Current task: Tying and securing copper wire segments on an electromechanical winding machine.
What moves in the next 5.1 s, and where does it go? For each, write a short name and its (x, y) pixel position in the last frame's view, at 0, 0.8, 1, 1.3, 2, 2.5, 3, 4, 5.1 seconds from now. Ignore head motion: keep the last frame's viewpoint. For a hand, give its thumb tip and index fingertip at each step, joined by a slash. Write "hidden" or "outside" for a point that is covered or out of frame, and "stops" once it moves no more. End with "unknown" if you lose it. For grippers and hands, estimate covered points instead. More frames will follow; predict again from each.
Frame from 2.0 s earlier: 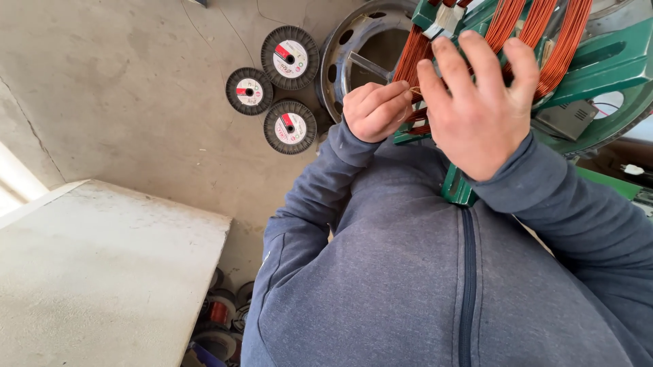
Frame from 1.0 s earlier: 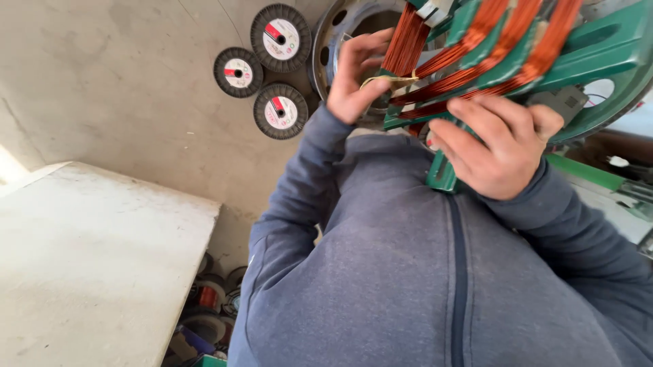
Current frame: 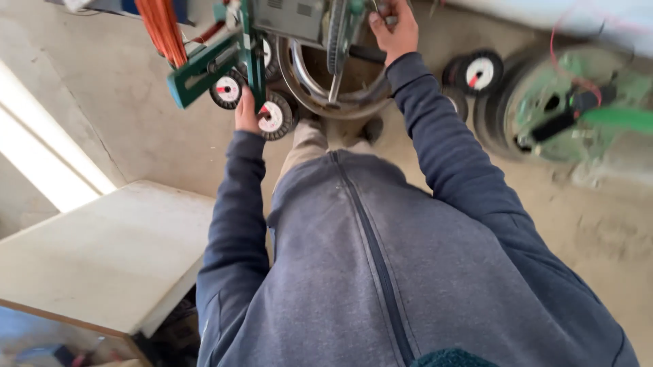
green winding frame with copper coils: (219, 41) outside outside outside outside outside stops
green pulley wheel with crank handle: (342, 31) outside outside outside outside outside stops
yellow tie string: (375, 6) (337, 76) (328, 93) (314, 119) (221, 66) (227, 83) (232, 77) (229, 77) (223, 82)
left hand: (241, 88)/(257, 84) (200, 112)/(211, 109) (182, 137)/(203, 123) (196, 123)/(226, 118) (220, 42)/(227, 67) (219, 84)/(222, 77) (225, 70)/(225, 71) (220, 70)/(223, 65) (211, 73)/(216, 69)
right hand: (373, 17)/(381, 3) (376, 32)/(375, 30) (395, 50)/(386, 43) (314, 129)/(315, 129) (213, 100)/(223, 106) (237, 83)/(243, 96) (232, 85)/(244, 85) (227, 85)/(237, 79) (229, 96)/(238, 91)

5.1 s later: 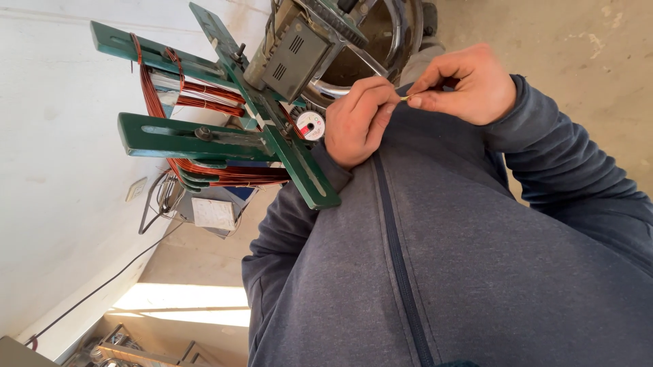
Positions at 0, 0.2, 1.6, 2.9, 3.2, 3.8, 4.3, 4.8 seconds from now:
green winding frame with copper coils: (219, 114) (219, 114) (219, 114) (219, 114) (219, 114) (254, 123) (283, 122) (235, 176)
green pulley wheel with crank handle: (335, 20) (335, 20) (335, 20) (335, 20) (367, 12) (377, 6) (388, 8) (226, 167)
yellow tie string: (404, 99) (407, 97) (410, 108) hidden hidden hidden (302, 179) (334, 181)
left hand: (392, 103)/(395, 93) (396, 106)/(403, 87) (404, 115)/(404, 106) (416, 129)/(418, 123) (413, 122)/(418, 114) (381, 127)/(380, 122) (295, 211)/(295, 210) (309, 210)/(304, 207)

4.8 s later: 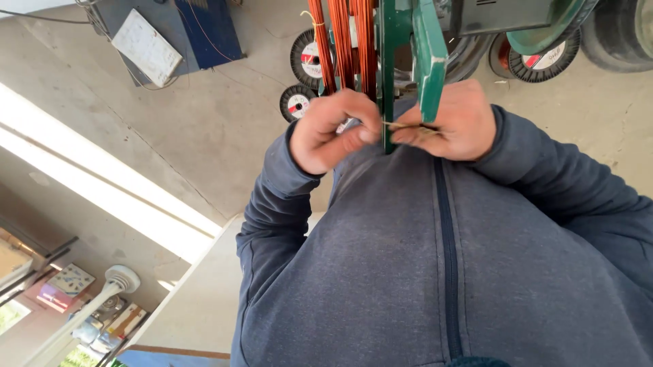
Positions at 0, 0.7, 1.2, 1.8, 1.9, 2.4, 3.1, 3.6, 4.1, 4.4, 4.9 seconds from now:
yellow tie string: (403, 126) (367, 137) (379, 132) (408, 116) (396, 102) (324, 23) (354, 20) (375, 18) (347, 23) (328, 42) (319, 33)
left hand: (371, 135)/(370, 128) (347, 144)/(342, 120) (359, 135)/(358, 124) (320, 34)/(315, 28) (324, 32)/(321, 25) (330, 19)/outside (366, 19)/outside (372, 16)/(366, 10) (346, 36)/(342, 30) (337, 48)/(334, 39) (335, 39)/(331, 35)
right hand: (396, 146)/(393, 120) (389, 159)/(392, 148) (394, 141)/(401, 133) (415, 117)/(418, 110) (422, 94)/(422, 90) (362, 12)/(334, 4) (390, 15)/(365, 6) (372, 28)/(348, 15) (399, 73)/(380, 50) (553, 69)/(536, 53) (329, 41)/(328, 21)

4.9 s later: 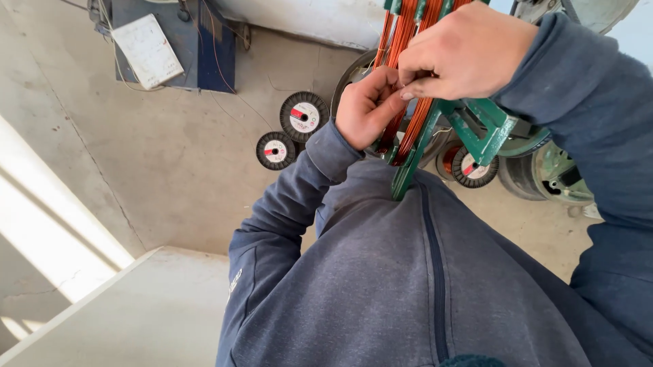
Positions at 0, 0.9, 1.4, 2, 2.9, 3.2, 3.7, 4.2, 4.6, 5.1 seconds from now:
yellow tie string: (400, 87) (429, 94) (420, 94) (410, 94) (418, 91) (422, 91) (425, 91) (433, 95) (427, 97) (420, 99)
left hand: (407, 94)/(403, 91) (406, 101)/(403, 104) (407, 114)/(413, 101) (385, 102)/(391, 90) (389, 98)/(400, 85) (374, 107)/(388, 93) (413, 130)/(414, 127) (398, 106)/(402, 110) (413, 120)/(415, 112) (405, 117)/(412, 113)
right hand: (413, 95)/(414, 81) (442, 109)/(438, 95) (413, 116)/(405, 102) (426, 103)/(424, 92) (420, 105)/(426, 85) (449, 98)/(454, 82) (424, 74)/(441, 66) (441, 110)/(455, 98) (418, 128)/(417, 109) (427, 110)/(420, 96)

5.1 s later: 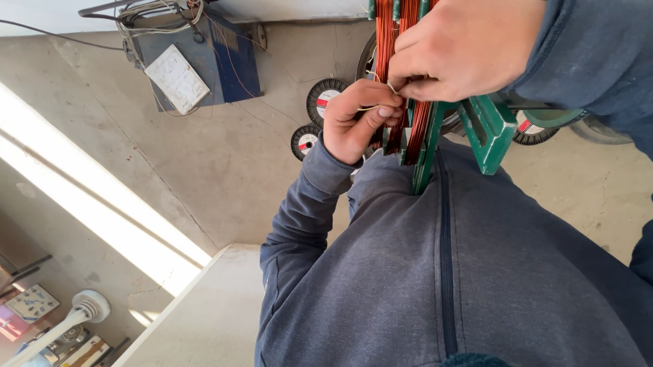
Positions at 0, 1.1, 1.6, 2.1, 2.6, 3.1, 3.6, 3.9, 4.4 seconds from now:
yellow tie string: (391, 92) (394, 84) (411, 80) (428, 97) stops
left hand: (389, 108)/(395, 102) (384, 88)/(389, 87) (399, 118)/(407, 111) (328, 101)/(331, 92) (344, 90)/(345, 92) (497, 221)/(522, 186) (473, 210)/(472, 181) (429, 139)/(423, 135) (443, 103)/(436, 103)
right hand: (409, 96)/(400, 83) (404, 88)/(398, 71) (413, 41)/(422, 23) (595, 110)/(591, 104) (463, 110)/(466, 101) (473, 196)/(476, 191) (469, 194)/(481, 185) (480, 139)/(471, 140) (433, 103)/(418, 94)

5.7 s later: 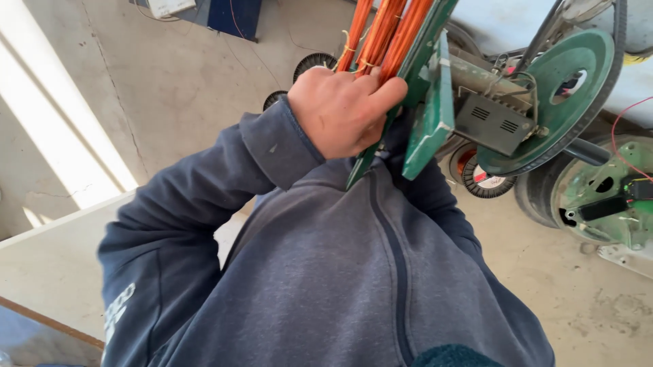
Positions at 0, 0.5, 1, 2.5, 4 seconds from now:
yellow tie string: hidden (398, 41) hidden hidden (350, 129)
left hand: (379, 113)/(393, 92) (371, 118)/(370, 100) (364, 90)/(368, 68) (366, 106)/(359, 90) (343, 120)/(344, 114)
right hand: (395, 113)/(384, 100) (402, 148)/(391, 133) (402, 146)/(394, 128) (352, 74)/(350, 49) (357, 128)/(371, 122)

